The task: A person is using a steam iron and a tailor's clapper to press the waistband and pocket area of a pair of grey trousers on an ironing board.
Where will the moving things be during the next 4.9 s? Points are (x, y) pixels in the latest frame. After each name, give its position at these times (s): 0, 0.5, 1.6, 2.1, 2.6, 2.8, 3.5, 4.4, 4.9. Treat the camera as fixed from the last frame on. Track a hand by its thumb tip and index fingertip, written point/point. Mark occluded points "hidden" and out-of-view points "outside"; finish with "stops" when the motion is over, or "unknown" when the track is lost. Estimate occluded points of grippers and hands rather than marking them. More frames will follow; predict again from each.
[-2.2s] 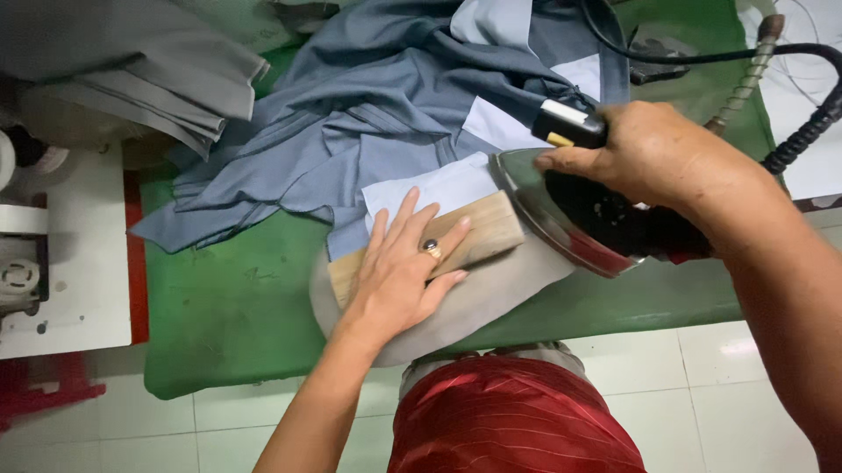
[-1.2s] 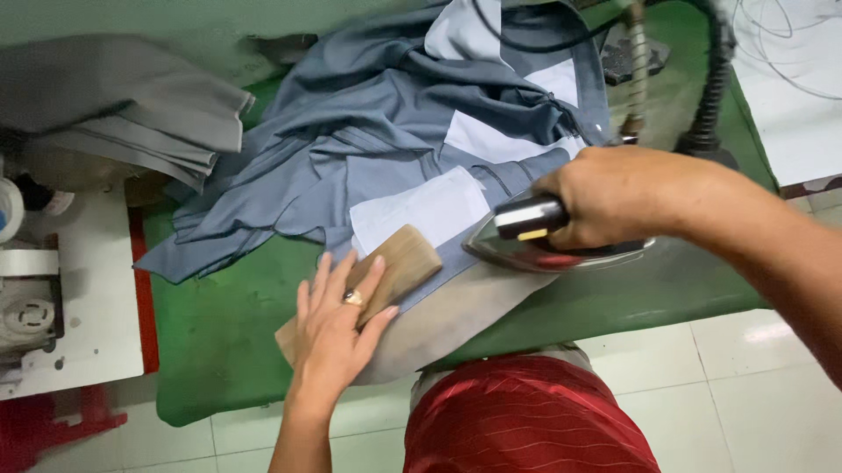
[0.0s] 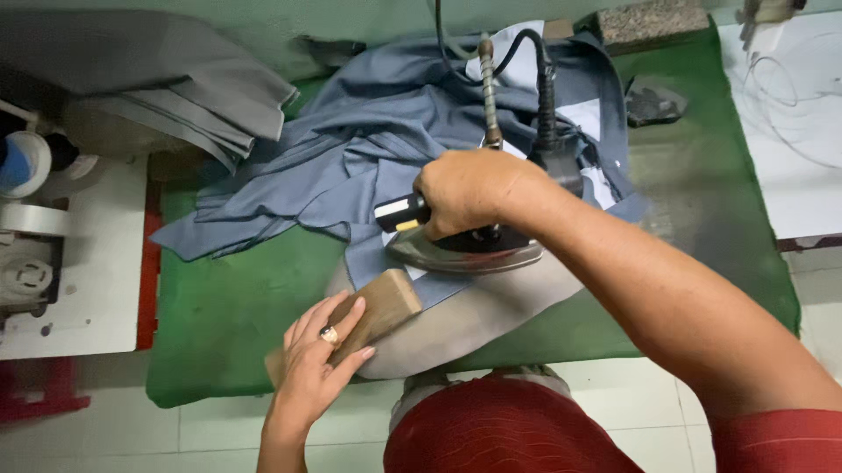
black steam iron: (474, 230) (538, 207) (743, 203) (698, 150) (703, 143) (703, 143) (703, 143) (703, 143) (700, 149)
wooden tailor's clapper: (346, 327) (349, 315) (530, 230) (484, 254) (281, 320) (277, 301) hidden (233, 339) (233, 339)
blue-grey trousers with white pockets: (395, 158) (395, 158) (395, 158) (395, 158) (395, 158) (395, 158) (380, 224) (386, 217) (382, 211)
left hand: (371, 356)/(365, 309) (374, 344)/(364, 295) (575, 252)/(576, 198) (517, 288)/(518, 237) (296, 333)/(264, 299) (302, 308)/(275, 277) (181, 386)/(175, 381) (450, 316)/(421, 267) (515, 326)/(496, 276)
right hand: (430, 238)/(440, 220) (500, 191)/(519, 177) (708, 166)/(726, 165) (683, 117)/(713, 124) (706, 177)/(684, 210) (657, 214)/(604, 238) (552, 259)/(560, 282) (546, 197)/(558, 154) (684, 110)/(711, 122)

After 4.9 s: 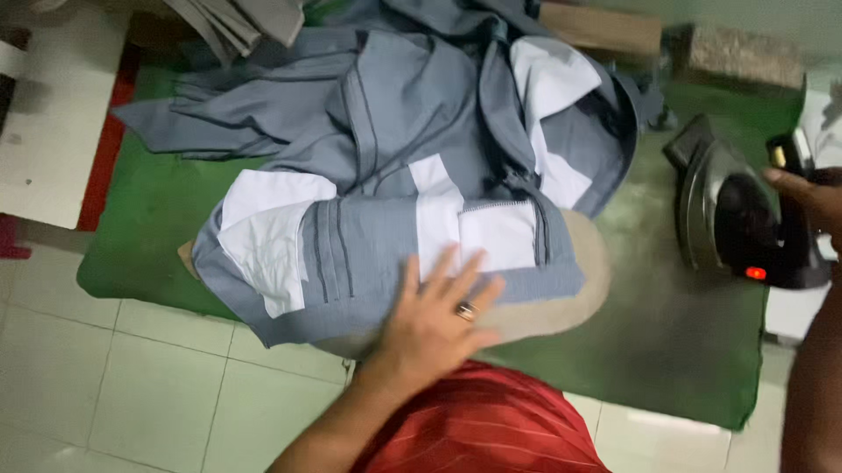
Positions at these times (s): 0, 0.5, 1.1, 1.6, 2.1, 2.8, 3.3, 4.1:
black steam iron: (750, 213) (738, 256) (566, 275) (441, 300) (375, 318) (365, 223) (365, 293) (419, 314)
wooden tailor's clapper: (187, 258) (187, 258) (187, 258) (187, 258) (187, 258) (187, 258) (187, 258) (227, 236)
blue-grey trousers with white pockets: (395, 177) (399, 168) (398, 174) (361, 184) (362, 178) (342, 177) (358, 180) (410, 160)
left hand: (497, 343)/(496, 288) (511, 228)/(508, 224) (395, 183)/(404, 162) (292, 312)/(275, 271) (214, 317)/(219, 295) (367, 362)/(358, 333) (330, 364)/(297, 328) (302, 245)/(268, 204)
right hand: (750, 164)/(770, 185) (743, 247)/(745, 237) (520, 325)/(566, 294) (387, 360)/(445, 323) (283, 383)/(340, 335) (291, 170)/(369, 172) (292, 325)/(356, 290) (317, 366)/(379, 323)

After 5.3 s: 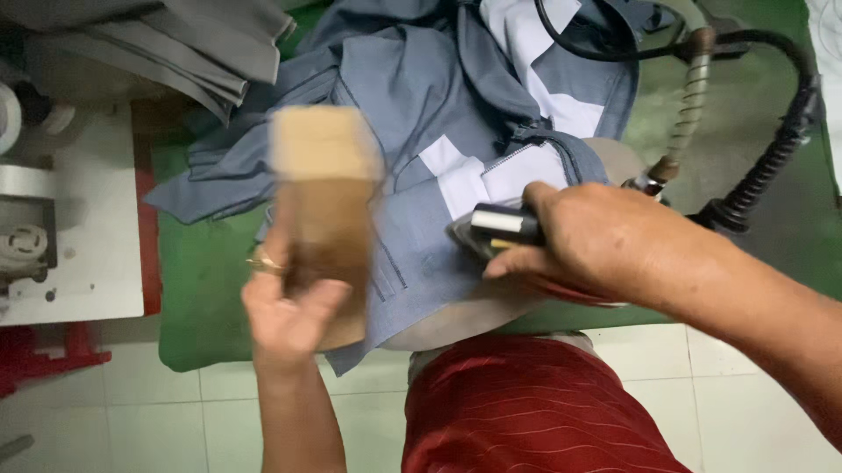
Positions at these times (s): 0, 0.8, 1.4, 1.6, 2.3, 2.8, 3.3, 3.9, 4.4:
black steam iron: (572, 250) (684, 231) (653, 220) (682, 208) (600, 254) (677, 211) (743, 218) (759, 82) (753, 76)
wooden tailor's clapper: (322, 223) (501, 253) (466, 270) (424, 296) (388, 319) (464, 268) (547, 223) (612, 178) (673, 166)
left hand: (335, 299)/(287, 228) (521, 295)/(526, 233) (482, 311)/(482, 251) (443, 337)/(436, 277) (404, 355)/(392, 300) (486, 308)/(490, 250) (562, 270)/(573, 207) (637, 225)/(642, 153) (693, 204)/(735, 153)
right hand: (492, 277)/(554, 240) (634, 217)/(684, 207) (586, 192)/(627, 182) (616, 181)/(664, 180) (534, 295)/(549, 260) (656, 206)/(666, 190) (736, 207)/(734, 191) (749, 43)/(774, 56) (790, 2)/(800, 7)

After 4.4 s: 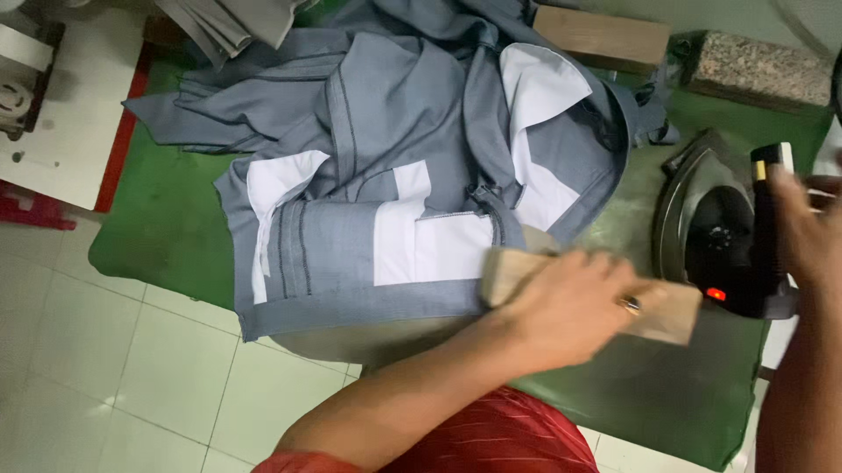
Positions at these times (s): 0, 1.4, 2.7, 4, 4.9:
wooden tailor's clapper: (589, 294) (581, 355) stops
blue-grey trousers with white pockets: (395, 164) (373, 168) (321, 212) (357, 199) (361, 214)
beige oval pressing cushion: (414, 322) (415, 313) (447, 307) stops
left hand: (605, 332)/(660, 303) (235, 321)/(275, 293) (283, 468)/(298, 451) (361, 193)/(334, 152) (283, 196)/(271, 196)
right hand: (788, 177)/(800, 185) (562, 258)/(560, 292) (291, 93)/(311, 74) (634, 139)/(641, 127) (485, 340)/(519, 319)

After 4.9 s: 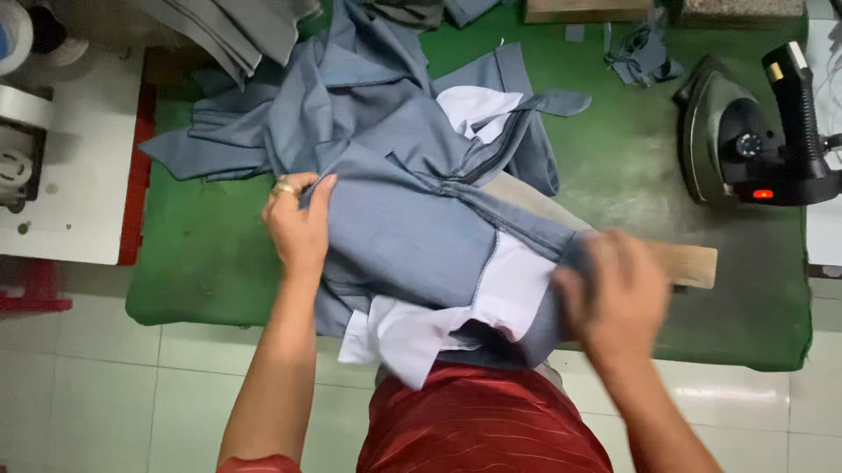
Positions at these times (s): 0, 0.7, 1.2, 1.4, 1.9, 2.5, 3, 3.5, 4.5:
black steam iron: (753, 135) (753, 135) (753, 135) (753, 135) (753, 135) (753, 135) (741, 133) (618, 259) (541, 236)
blue-grey trousers with white pockets: (395, 197) (387, 182) (385, 181) (385, 181) (389, 181) (391, 182) (396, 184) (389, 171) (378, 182)
left hand: (330, 183)/(318, 187) (510, 267)/(506, 239) (510, 261)/(501, 229) (509, 263)/(501, 228) (506, 264)/(499, 229) (501, 265)/(510, 227) (491, 274)/(500, 237) (493, 268)/(499, 220) (365, 201)/(348, 167)
right hand: (558, 272)/(590, 240) (516, 252)/(520, 238) (527, 226)/(530, 227) (522, 231)/(525, 228) (515, 233)/(514, 231) (519, 261)/(510, 233) (749, 86)/(756, 111) (583, 269)/(634, 260) (519, 244)/(574, 221)

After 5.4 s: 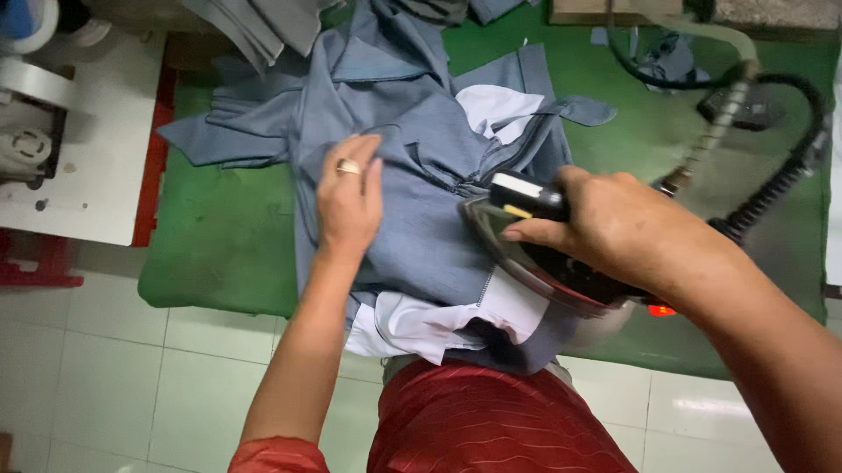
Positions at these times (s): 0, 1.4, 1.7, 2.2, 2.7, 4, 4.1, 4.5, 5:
black steam iron: (559, 250) (551, 249) (596, 260) (633, 280) (649, 280) (586, 271) (579, 250) (649, 265) (809, 241)
left hand: (374, 165)/(377, 143) (357, 130)/(353, 131) (378, 205)/(359, 170) (372, 203)/(353, 168) (373, 204)/(351, 169) (372, 205)/(350, 171) (371, 204)/(350, 169) (414, 212)/(386, 170) (407, 216)/(386, 174)
right hand: (507, 241)/(567, 229) (509, 240)/(570, 225) (568, 232)/(621, 219) (618, 255)/(657, 242) (642, 252)/(686, 247) (558, 271)/(622, 259) (540, 240)/(601, 231) (601, 243)/(652, 245) (772, 213)/(802, 223)

